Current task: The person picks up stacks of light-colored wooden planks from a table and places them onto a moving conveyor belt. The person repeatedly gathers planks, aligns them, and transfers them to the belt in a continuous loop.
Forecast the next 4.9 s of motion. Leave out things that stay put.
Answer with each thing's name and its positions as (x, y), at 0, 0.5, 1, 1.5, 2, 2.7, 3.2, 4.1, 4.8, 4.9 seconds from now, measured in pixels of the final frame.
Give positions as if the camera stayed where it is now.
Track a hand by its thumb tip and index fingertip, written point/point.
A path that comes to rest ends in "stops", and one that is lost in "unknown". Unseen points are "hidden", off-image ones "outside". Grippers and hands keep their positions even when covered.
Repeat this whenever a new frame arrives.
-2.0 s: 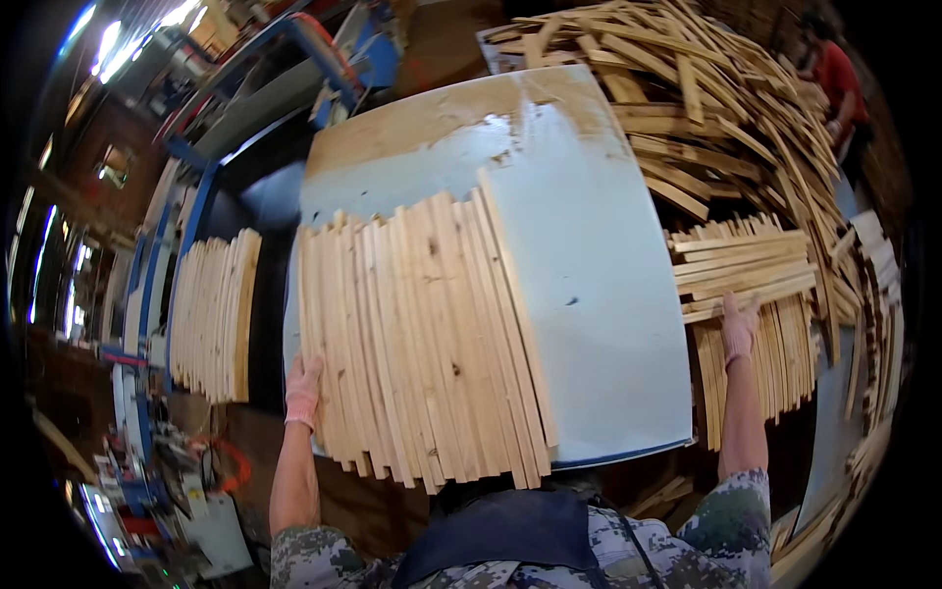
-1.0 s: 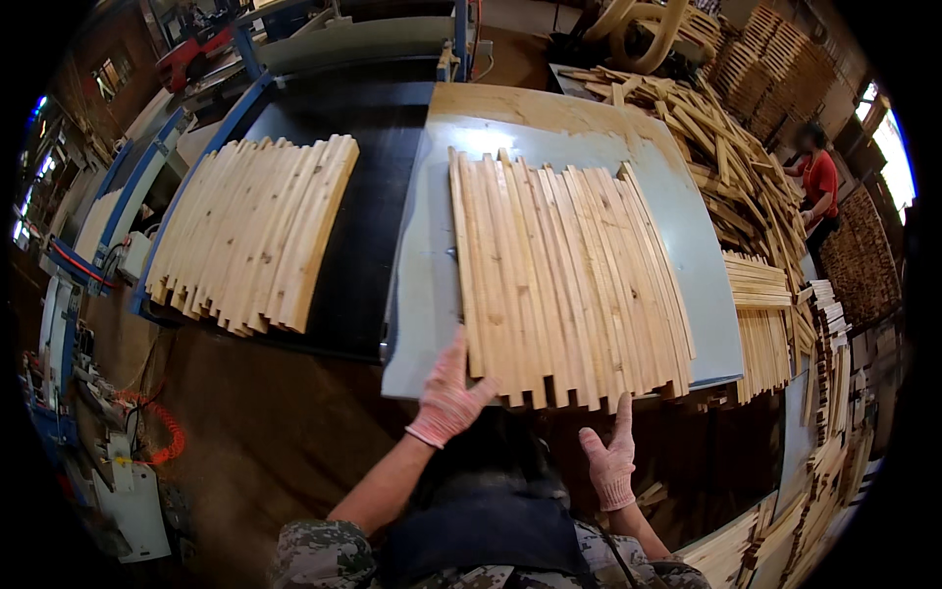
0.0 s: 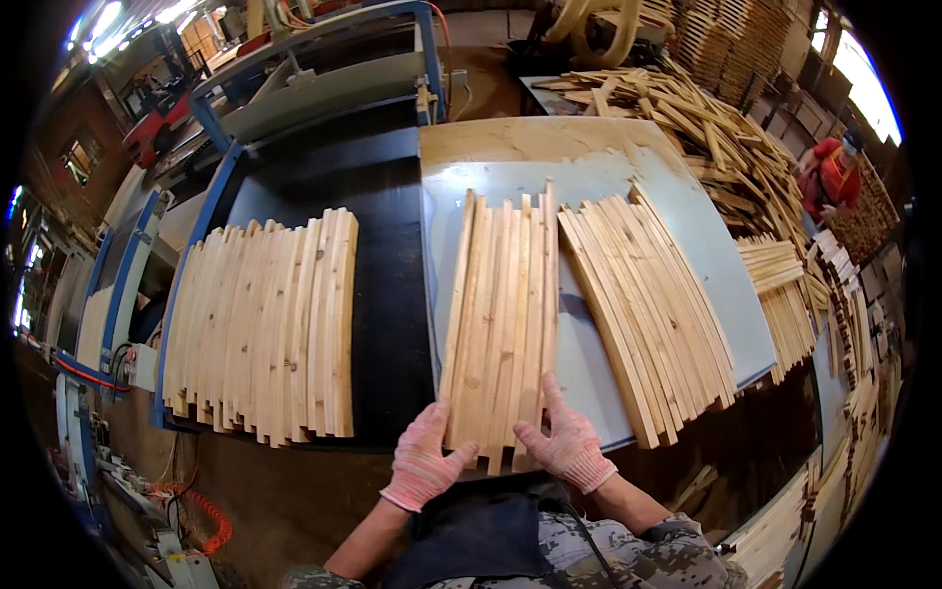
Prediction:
narrow bunch of pale wooden planks: (500, 327) (479, 319) (388, 315) stops
single wooden plank: (549, 309) (520, 277) (429, 279) (489, 274) (589, 263) (582, 288) stops
left hand: (474, 445)/(443, 400) (461, 459)/(439, 402) (319, 444)/(306, 412) (210, 405)/(191, 391) (157, 384)/(132, 375) (194, 424)/(213, 420) (327, 491)/(333, 495) (348, 425)/(381, 416) (596, 373)/(575, 325) (603, 374)/(582, 324)
right hand: (528, 425)/(555, 377) (516, 316)/(536, 318) (425, 311)/(448, 311) (515, 326)/(525, 330) (633, 329)/(640, 319) (558, 353)/(575, 329) (553, 348)/(569, 327) (538, 376)/(575, 344) (699, 417)/(731, 413) (719, 390)/(749, 378)

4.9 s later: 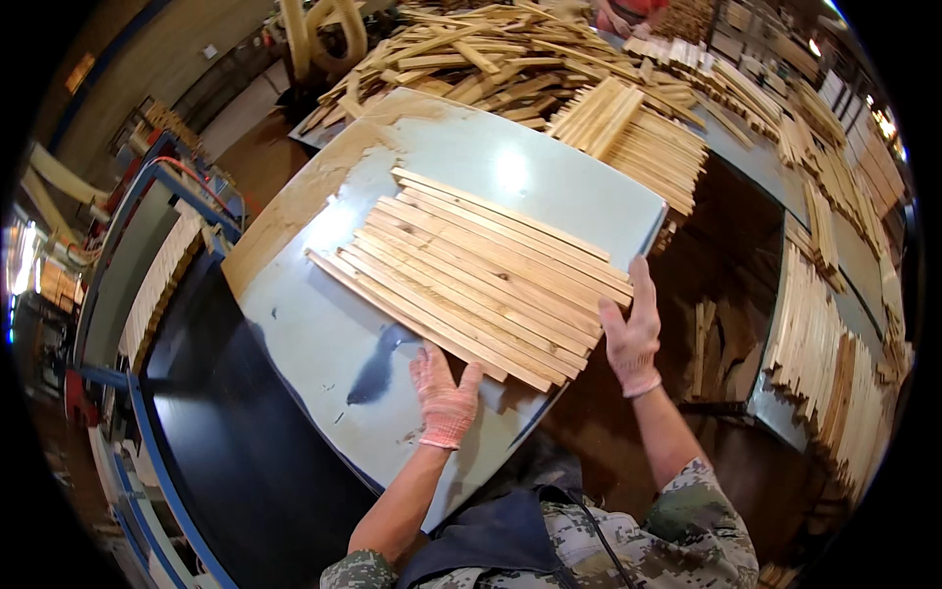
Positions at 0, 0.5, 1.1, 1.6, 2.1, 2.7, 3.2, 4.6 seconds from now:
bunch of pale knotty planks: (483, 280) (469, 278) (307, 433) (232, 523) (209, 524) stops
single wooden plank: (403, 318) (409, 302) (273, 431) (208, 509) hidden hidden hidden hidden
left hand: (479, 368)/(427, 340) (485, 370)/(435, 338) (305, 475)/(271, 469) outside (428, 574)/(437, 572) (439, 491)/(444, 494) (546, 423)/(536, 429) (765, 305)/(749, 318)
right hand: (607, 301)/(636, 262) (500, 209)/(528, 216) (339, 400)/(358, 388) (239, 508)/(250, 500) (248, 546)/(245, 534) (619, 484)/(618, 486) (638, 510)/(633, 514) (803, 438)/(807, 451)

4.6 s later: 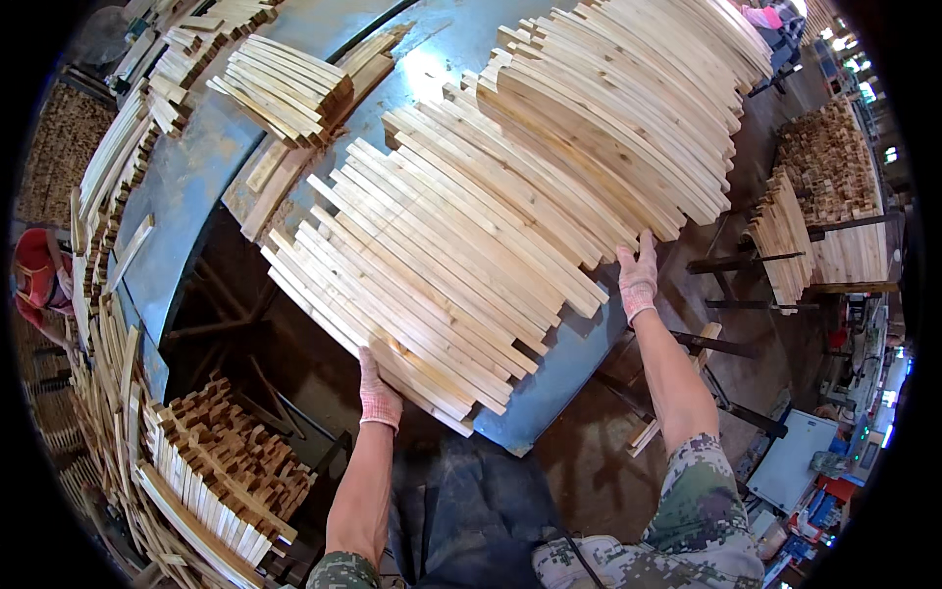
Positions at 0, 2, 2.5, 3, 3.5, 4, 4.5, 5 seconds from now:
wide batch of pale wooden planks: (434, 272) (277, 572) outside outside outside outside outside outside
left hand: (360, 348)/(379, 343) (333, 588)/(325, 559) outside outside outside outside outside outside
right hand: (620, 246)/(646, 229) (410, 389)/(396, 355) outside outside outside outside outside outside

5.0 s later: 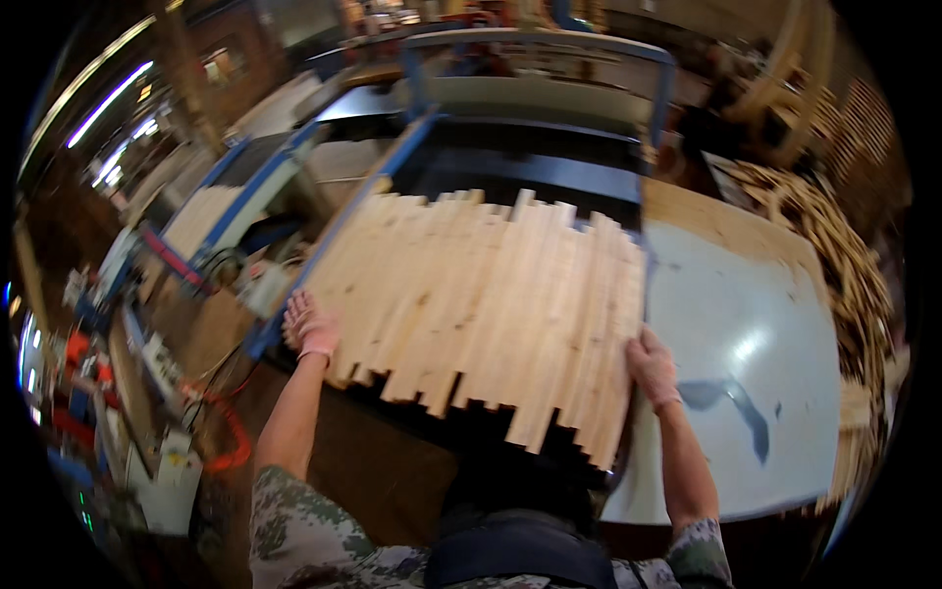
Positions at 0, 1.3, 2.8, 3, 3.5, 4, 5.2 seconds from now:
wide batch of pale wooden planks: (508, 317) (551, 173) stops
left hand: (338, 308)/(304, 290) (478, 521)/(505, 515) (672, 529)/(658, 530) (710, 531)/(698, 535) (759, 566)/(749, 565) (796, 537)/(790, 535) unknown
right hand: (634, 342)/(639, 329) (599, 437)/(603, 415) outside outside outside outside unknown

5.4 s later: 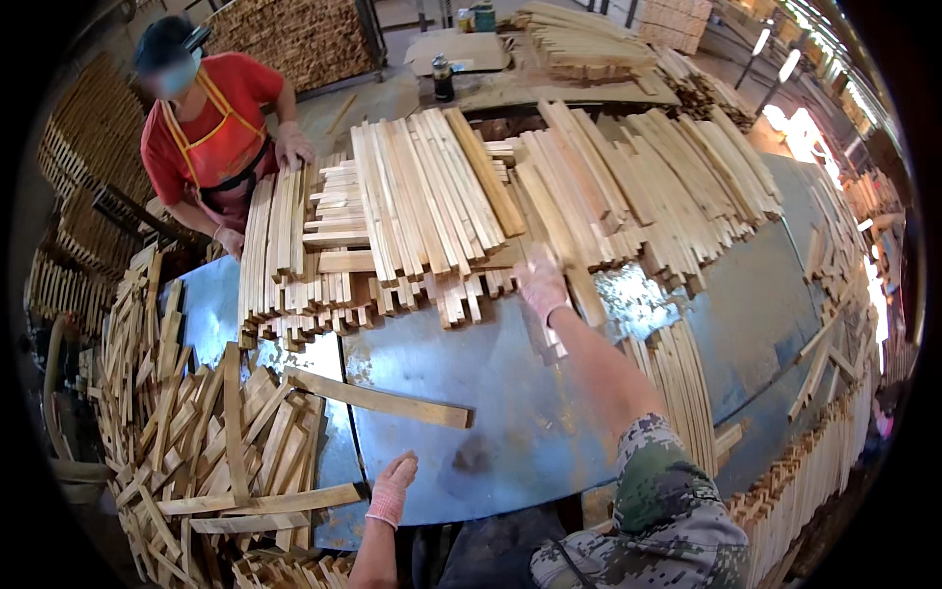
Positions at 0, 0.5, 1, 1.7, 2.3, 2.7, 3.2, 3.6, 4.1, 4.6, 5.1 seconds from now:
bundle of light wooden slats: (427, 191) (419, 196) (427, 192) (431, 243) (411, 328) (297, 524) outside hidden hidden hidden hidden
left hand: (409, 461)/(411, 454) (390, 378)/(389, 372) (376, 254)/(356, 250) (382, 305)/(368, 295) (412, 406)/(373, 375) (354, 568)/(311, 542) outside outside unknown
right hand: (517, 269)/(531, 247) (504, 238)/(507, 228) (487, 214)/(496, 221) (484, 276)/(509, 269) (497, 362)/(503, 339) (380, 502)/(375, 462) outside outside outside unknown

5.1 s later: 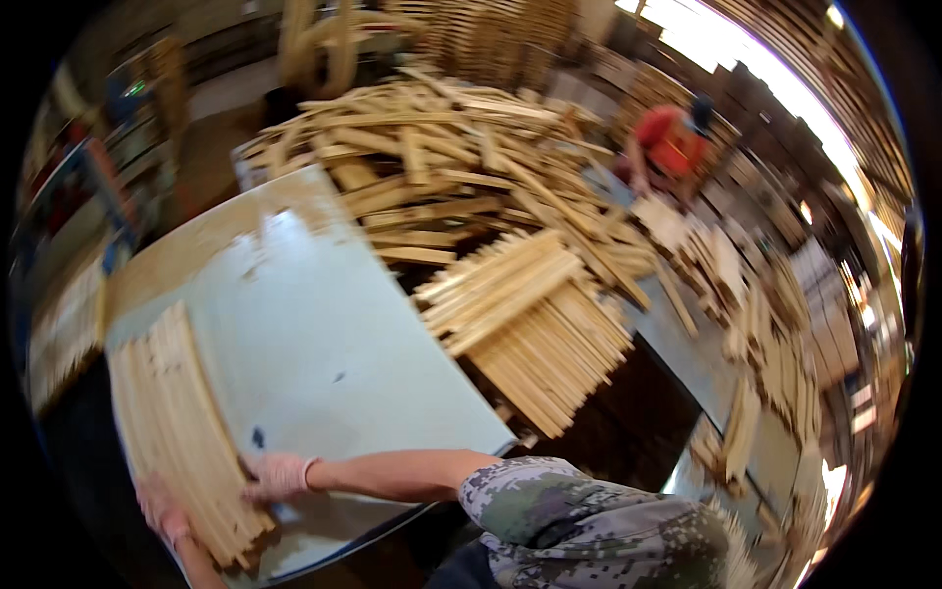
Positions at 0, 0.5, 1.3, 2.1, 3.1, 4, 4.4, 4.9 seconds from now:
bundle of light wooden slats: (180, 434) (173, 374) hidden hidden hidden (173, 438) stops
bundle of light wooden slats: hidden (731, 264) (731, 264) (731, 264) (730, 265) (748, 281) (721, 291) (609, 386)
left hand: (161, 486)/(153, 477) (245, 427)/(218, 405) (652, 394)/(645, 392) (678, 323)/(666, 328) (715, 277)/(701, 260) (743, 318)/(723, 291) (727, 357)/(694, 331) (634, 444)/(572, 456)
right hand: (250, 497)/(253, 471) (478, 485)/(449, 478) (646, 450)/(646, 453) (711, 363)/(707, 366) (734, 282)/(732, 296) (749, 329)/(745, 334) (730, 341)/(731, 349) (628, 382)/(623, 365)

